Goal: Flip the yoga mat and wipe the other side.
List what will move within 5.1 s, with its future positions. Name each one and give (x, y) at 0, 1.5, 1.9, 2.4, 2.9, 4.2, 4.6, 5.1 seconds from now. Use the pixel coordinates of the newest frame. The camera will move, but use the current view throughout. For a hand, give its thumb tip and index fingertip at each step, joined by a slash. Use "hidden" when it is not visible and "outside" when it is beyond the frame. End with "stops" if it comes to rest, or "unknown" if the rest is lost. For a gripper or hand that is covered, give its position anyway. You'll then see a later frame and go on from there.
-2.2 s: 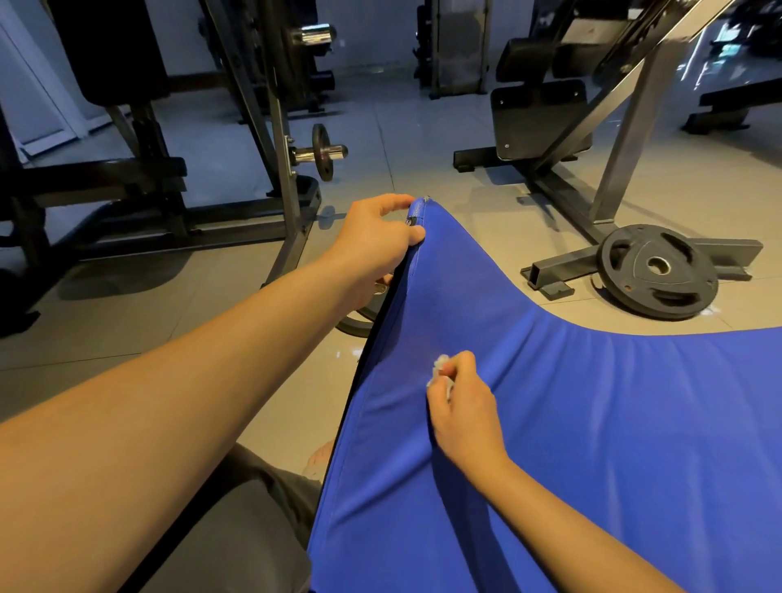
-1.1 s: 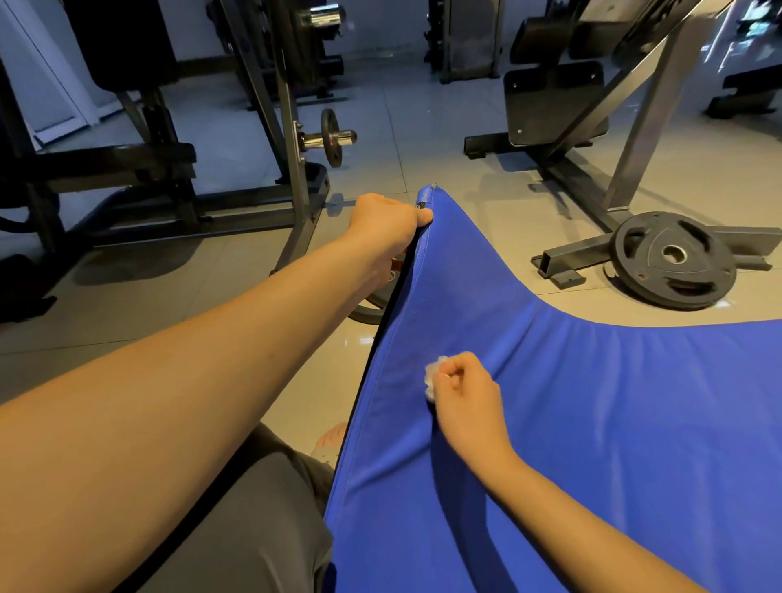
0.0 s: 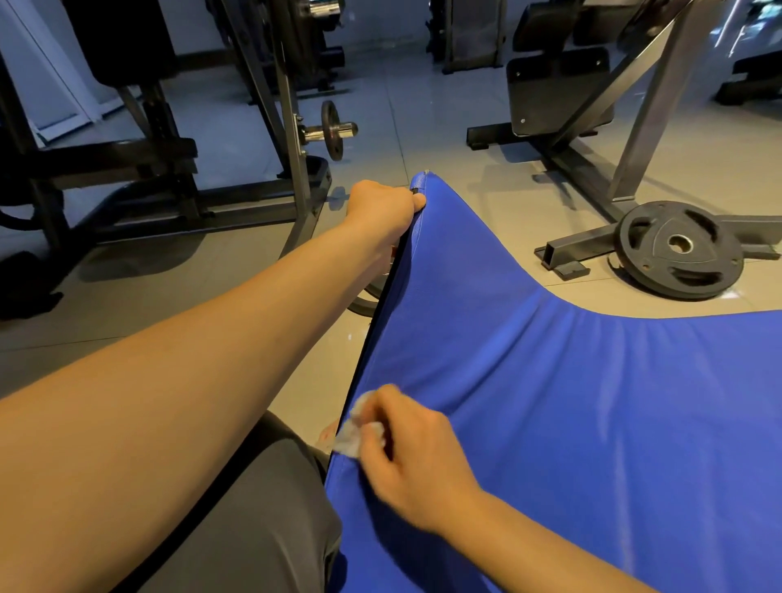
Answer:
blue yoga mat: (593, 428) (594, 427) (597, 406) (671, 371) (648, 355) (613, 418) (558, 419) (452, 375)
white wet wipe: (356, 430) (388, 387) (419, 326) (496, 231) (478, 213) (423, 322) (435, 365) (334, 428)
left hand: (419, 199)/(413, 208) (408, 207)/(404, 214) (410, 200)/(418, 210) (450, 219)/(450, 231) (433, 227)/(434, 237) (414, 236)/(414, 240) (433, 241)/(429, 244) (421, 248)/(429, 247)
right hand: (371, 426)/(365, 431) (405, 381)/(399, 390) (426, 312)/(428, 315) (495, 224)/(499, 229) (481, 209)/(481, 211) (432, 319)/(426, 341) (446, 373)/(436, 362) (360, 405)/(324, 406)

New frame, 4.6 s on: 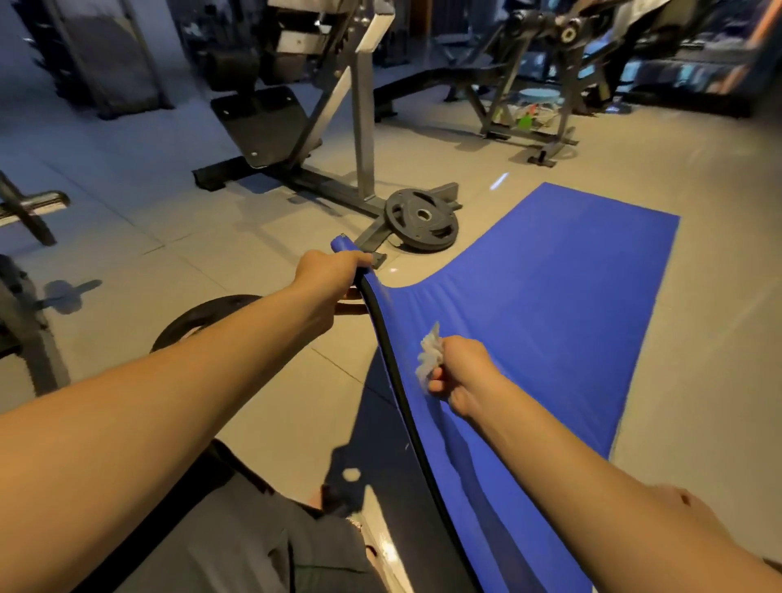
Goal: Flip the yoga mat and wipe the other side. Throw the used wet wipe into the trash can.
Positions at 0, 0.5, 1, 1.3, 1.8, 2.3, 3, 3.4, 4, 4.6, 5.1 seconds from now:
blue yoga mat: (544, 324) (471, 345) (476, 364) (426, 328) (730, 524) outside outside outside outside outside outside
white wet wipe: (429, 357) (415, 463) (485, 490) (506, 433) hidden outside outside outside outside outside outside
left hand: (372, 259)/(358, 265) (364, 269)/(353, 269) (319, 293)/(322, 293) (291, 354)/(280, 351) outside outside outside outside outside outside outside
right hand: (435, 359)/(434, 352) (420, 426)/(385, 458) (497, 478)/(483, 486) (532, 420)/(541, 424) unknown

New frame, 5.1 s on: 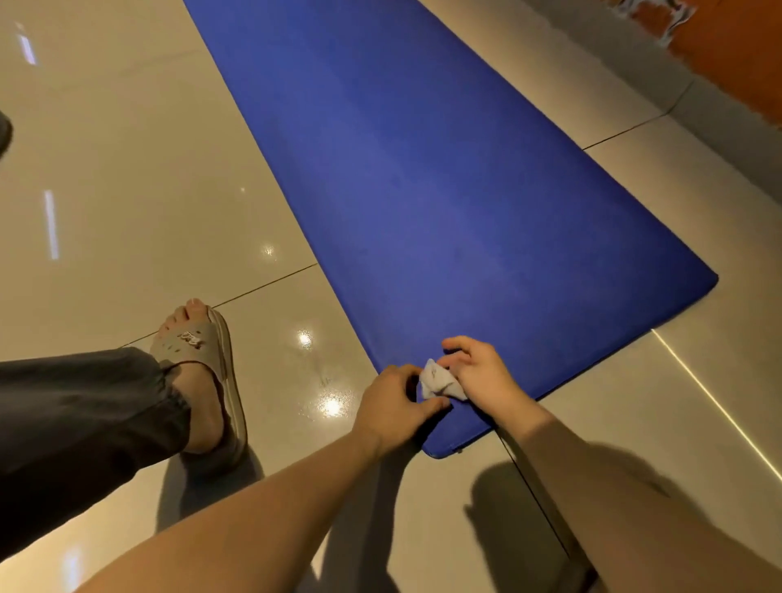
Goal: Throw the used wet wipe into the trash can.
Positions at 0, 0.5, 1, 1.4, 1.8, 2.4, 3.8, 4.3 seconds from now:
white wet wipe: (440, 381) (383, 349) (407, 380) (366, 337) (396, 368) (422, 367) (385, 293) (410, 284)
left hand: (449, 399)/(432, 384) (384, 354)/(382, 343) (398, 382)/(395, 383) (361, 333)/(362, 340) (391, 371)/(391, 378) (405, 371)/(405, 364) (369, 297)/(366, 304) (409, 287)/(398, 289)
right hand: (453, 364)/(443, 346) (458, 371)/(485, 345) (455, 375)/(482, 345) (455, 376)/(483, 345) (451, 370)/(498, 295) (451, 372)/(496, 296) (497, 367)/(532, 294) (496, 370)/(530, 297)

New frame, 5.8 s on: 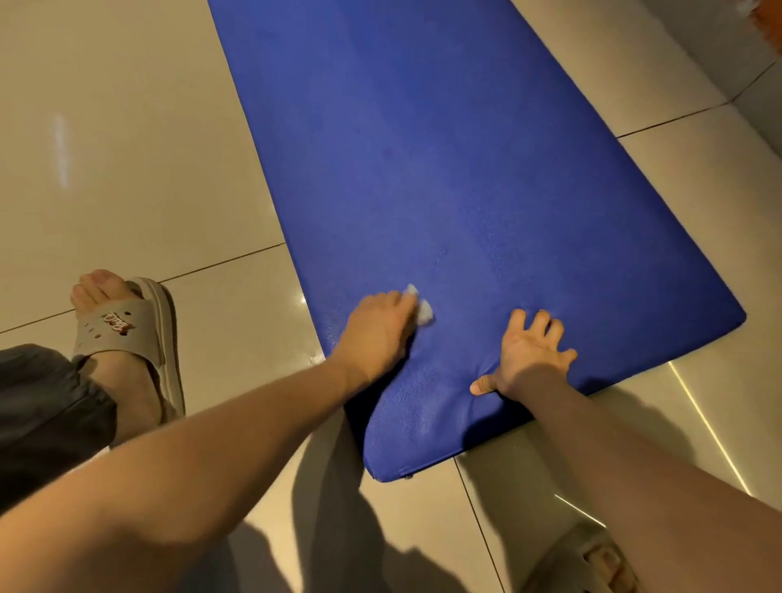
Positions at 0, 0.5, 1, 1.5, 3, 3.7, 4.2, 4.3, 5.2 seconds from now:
white wet wipe: (419, 307) (407, 277) (408, 273) (418, 274) (436, 254) (485, 302) (506, 338) (506, 339) (516, 308)
left hand: (406, 317)/(406, 299) (398, 283)/(397, 291) (389, 298)/(393, 280) (423, 338)/(413, 273) (439, 317)/(436, 255) (479, 365)/(486, 303) (473, 385)/(497, 329) (465, 377)/(493, 331) (473, 345)/(509, 304)
right hand: (467, 390)/(519, 317) (466, 389)/(519, 316) (464, 391)/(519, 316) (466, 388)/(520, 311) (471, 392)/(562, 327) stops

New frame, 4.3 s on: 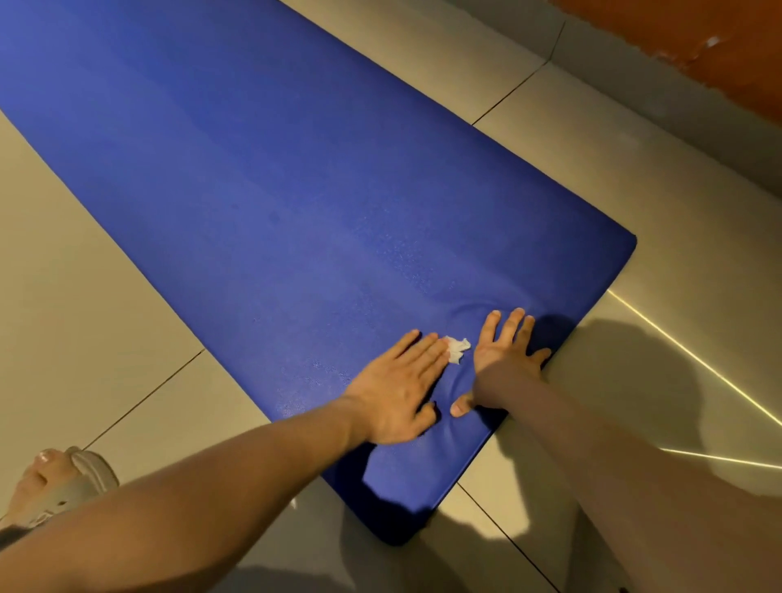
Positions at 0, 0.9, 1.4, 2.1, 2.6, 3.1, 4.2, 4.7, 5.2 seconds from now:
white wet wipe: (456, 350) (451, 318) (430, 292) (366, 242) (369, 272) (365, 326) (291, 417) (284, 354) (374, 293)
left hand: (435, 403)/(441, 347) (429, 370)/(444, 315) (428, 346)/(426, 288) (399, 292)/(363, 244) (393, 322)/(368, 270) (373, 391)/(358, 329) (273, 432)/(284, 424) (278, 351)/(263, 351) (230, 279)/(233, 245)
right hand: (446, 411)/(499, 313) (445, 411)/(499, 313) (443, 410)/(500, 313) (444, 411)/(501, 312) (445, 412)/(501, 311) (447, 413)/(500, 309) (340, 432)/(336, 436) (283, 335)/(288, 373) (386, 302)/(389, 302)

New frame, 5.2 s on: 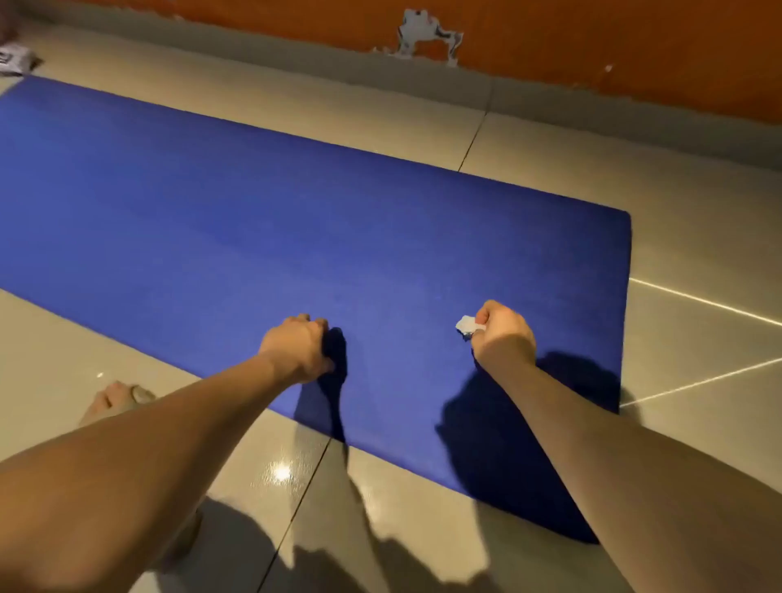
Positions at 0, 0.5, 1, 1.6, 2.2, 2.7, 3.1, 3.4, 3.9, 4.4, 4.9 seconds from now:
white wet wipe: (468, 326) (458, 291) (377, 283) (411, 285) (450, 306) (455, 298) (362, 324) (425, 318) (444, 327) (434, 330) (435, 348)
left hand: (332, 364)/(319, 334) (330, 357)/(329, 280) (300, 346)/(330, 278) (303, 348)/(331, 279) (303, 345)/(328, 279) (314, 380)/(332, 295) stops
right hand: (483, 330)/(484, 329) (439, 324)/(460, 290) (363, 323)/(378, 288) (370, 314)/(404, 293) (401, 324)/(445, 312) (413, 328)/(452, 298) (339, 366)/(371, 327) (373, 343)/(427, 323) (404, 353)/(452, 331) (407, 373)/(438, 339) (404, 391)/(437, 360)

